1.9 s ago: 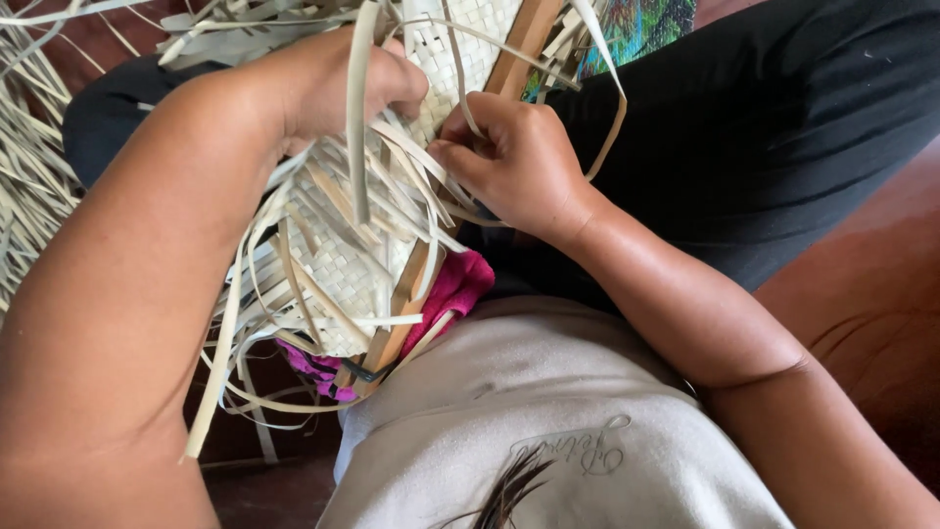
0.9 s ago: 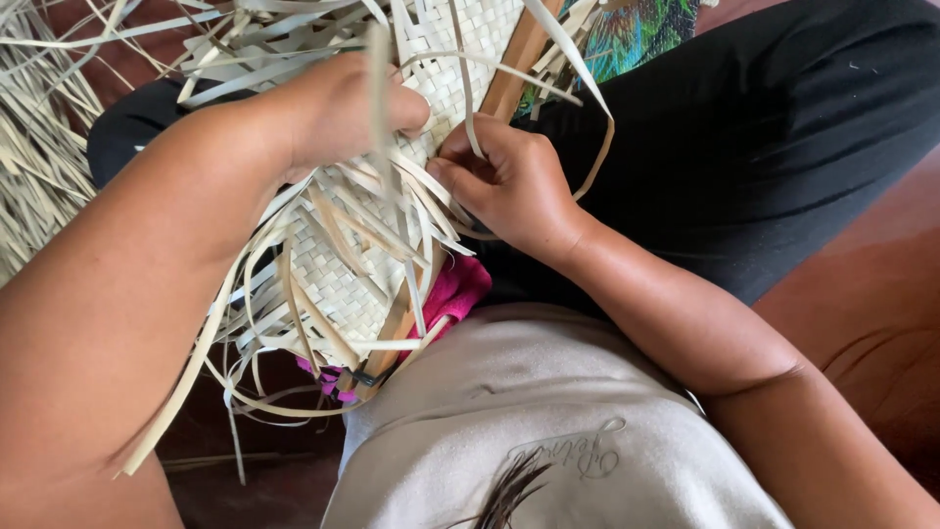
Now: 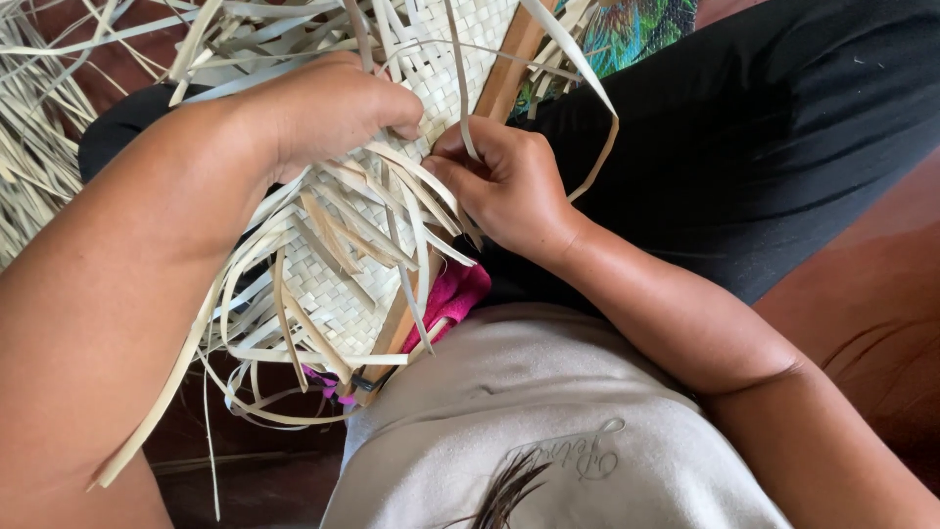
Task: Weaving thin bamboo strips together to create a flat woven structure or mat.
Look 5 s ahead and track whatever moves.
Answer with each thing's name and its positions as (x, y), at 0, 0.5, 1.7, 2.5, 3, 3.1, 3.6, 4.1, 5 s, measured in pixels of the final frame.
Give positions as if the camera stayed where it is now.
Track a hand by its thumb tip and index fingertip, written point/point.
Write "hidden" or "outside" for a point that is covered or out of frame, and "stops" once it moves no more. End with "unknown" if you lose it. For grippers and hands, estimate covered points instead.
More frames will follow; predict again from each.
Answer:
left hand: (403, 121)/(386, 136) (402, 119)/(369, 144) (392, 114)/(398, 135) (398, 122)/(394, 143) (394, 123)/(397, 138) (393, 126)/(396, 143) (390, 137)/(385, 156) (394, 151)/(415, 158) (408, 155)/(429, 145)
right hand: (433, 164)/(442, 170) (432, 166)/(444, 160) (432, 150)/(445, 136) (436, 153)/(451, 144) (437, 151)/(450, 137) (434, 152)/(449, 131) (438, 138)/(424, 111) (439, 136)/(416, 126) (422, 130)/(425, 119)

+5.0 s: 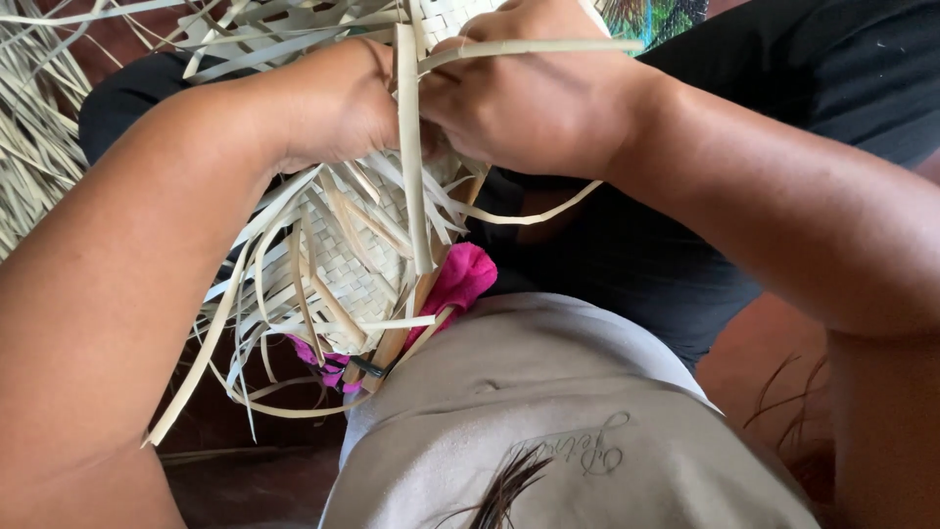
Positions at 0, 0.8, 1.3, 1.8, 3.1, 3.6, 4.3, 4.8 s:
woven bamboo mat with loose strip ends and wooden edge bar: (385, 184) (381, 185) (386, 180) (384, 174) (402, 161) stops
left hand: (427, 141)/(447, 131) (430, 166)/(437, 106) (424, 162)/(425, 105) (387, 120)/(389, 106) (405, 81)/(408, 99) (411, 112)/(411, 91) (405, 104)/(412, 69) (413, 68)/(405, 90)
right hand: (443, 114)/(446, 103) (448, 70)/(439, 37) (424, 4)/(429, 4) unknown

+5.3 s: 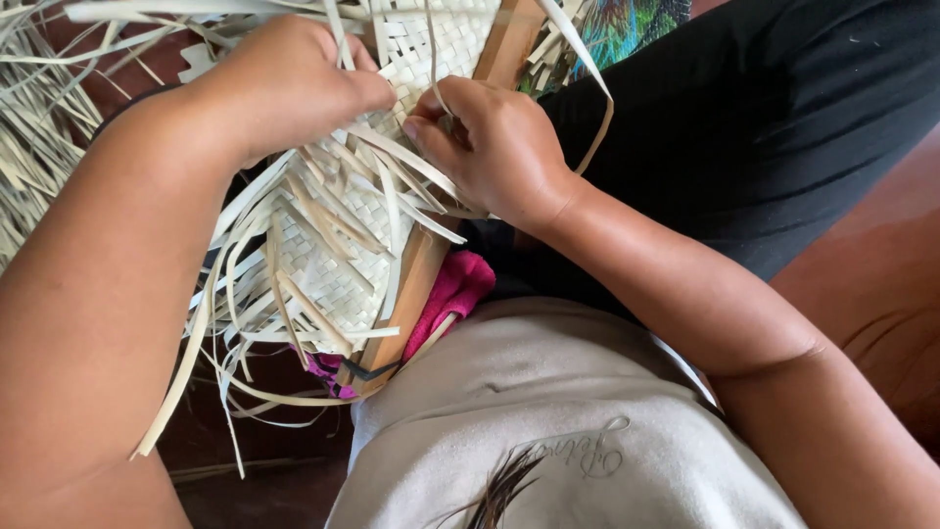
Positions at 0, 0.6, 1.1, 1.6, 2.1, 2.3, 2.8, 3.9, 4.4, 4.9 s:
left hand: (377, 93)/(370, 110) (378, 86)/(385, 112) (378, 88)/(384, 110) (372, 86)/(385, 105) (369, 102)/(383, 121) (368, 112)/(386, 125) (366, 100)/(386, 110) (386, 137)/(390, 123) (400, 143)/(405, 118) (401, 144)/(406, 113)
right hand: (416, 129)/(431, 123) (417, 139)/(429, 127) (417, 138)/(430, 122) (416, 133)/(419, 101) (427, 124)/(409, 100) (433, 118)/(415, 95) (414, 118)/(419, 90) (417, 106)/(424, 101) (435, 121)/(420, 97) (420, 102)/(428, 104)

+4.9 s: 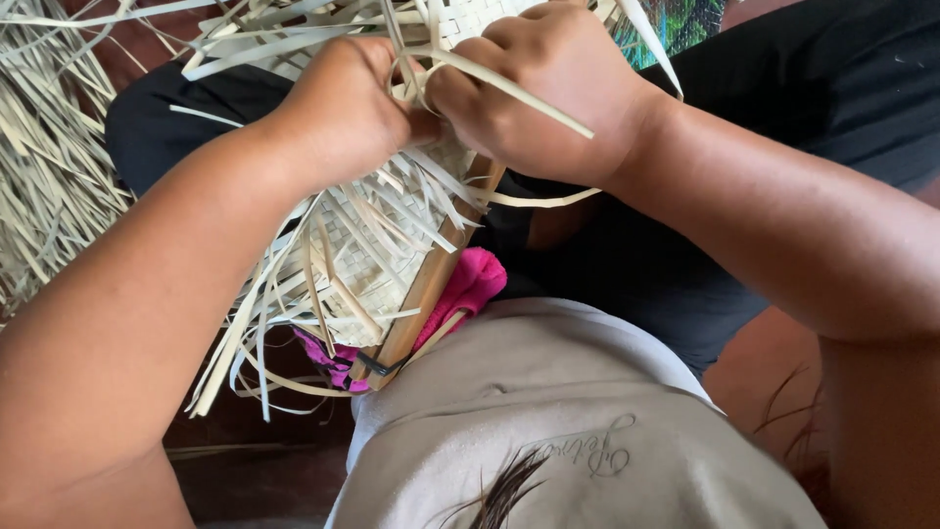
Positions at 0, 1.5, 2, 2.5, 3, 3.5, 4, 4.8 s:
woven bamboo mat with loose strip ends and wooden edge bar: (397, 182) (402, 178) (411, 167) stops
left hand: (430, 130)/(437, 99) (447, 141)/(420, 125) (418, 97)/(423, 89) (411, 89)/(419, 72) (415, 94)/(426, 82) (410, 80)/(421, 89) (419, 88)/(419, 100) (415, 82)/(424, 95)
right hand: (458, 88)/(468, 90) (436, 20)/(430, 1) (449, 58)/(452, 79) (462, 67)/(465, 106) (453, 78)/(470, 116) (476, 103)/(454, 90) (463, 103)/(506, 118) (468, 74)/(460, 59)

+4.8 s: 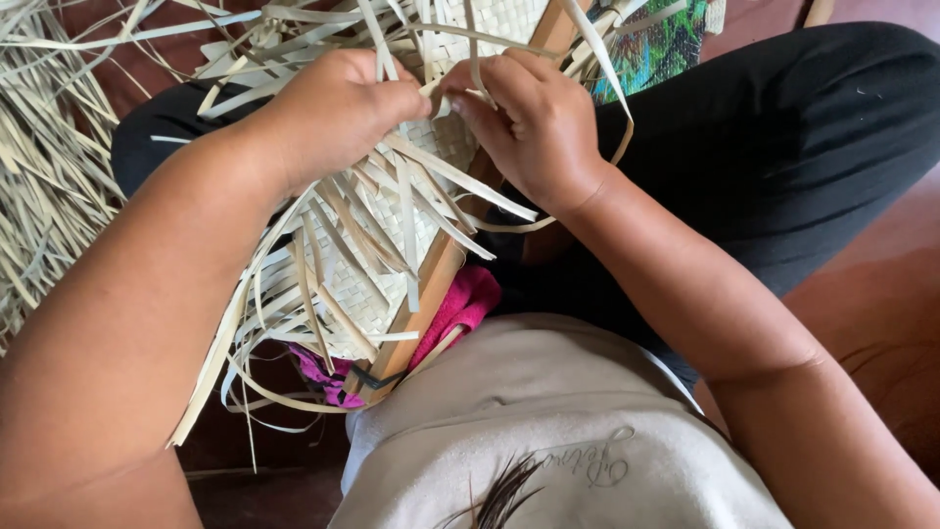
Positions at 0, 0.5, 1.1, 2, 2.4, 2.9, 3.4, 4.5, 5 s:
left hand: (414, 104)/(422, 116) (413, 130)/(420, 107) (415, 134)/(425, 102) (413, 133)/(424, 98) (411, 94)/(422, 107) (410, 91)/(405, 115) (400, 96)/(406, 109) (393, 87)/(411, 106) (403, 91)/(410, 110)
right hand: (464, 98)/(457, 84) (449, 110)/(440, 100) (479, 50)/(473, 34) (444, 110)/(432, 100) (460, 118)/(441, 108) (456, 120)/(441, 113) (460, 129)/(432, 115) (439, 141)/(438, 123) (444, 150)/(449, 127)

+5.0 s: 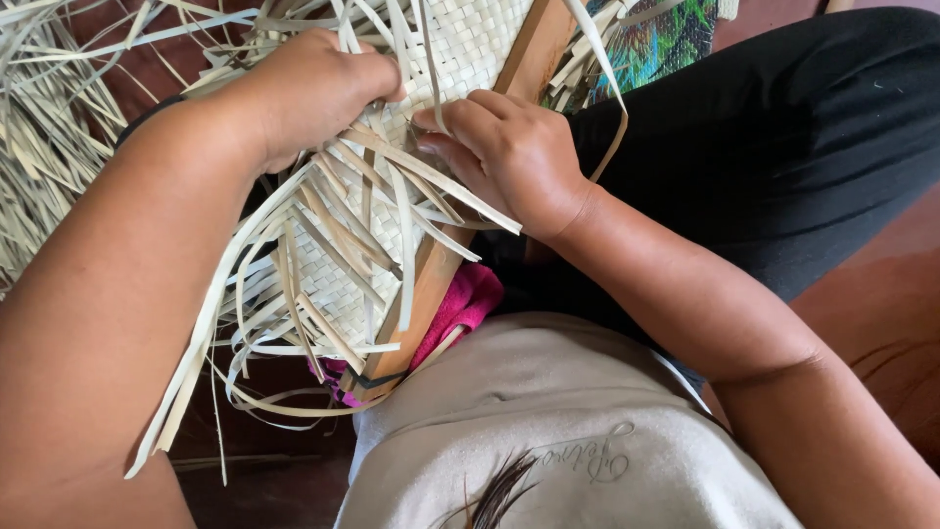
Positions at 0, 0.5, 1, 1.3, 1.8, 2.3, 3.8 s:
right hand: (429, 142)/(432, 118) (424, 142)/(430, 125) (435, 146)/(418, 111) (431, 138)/(428, 114) (433, 141)/(446, 134) (434, 137)/(450, 134) (420, 123)/(437, 106)

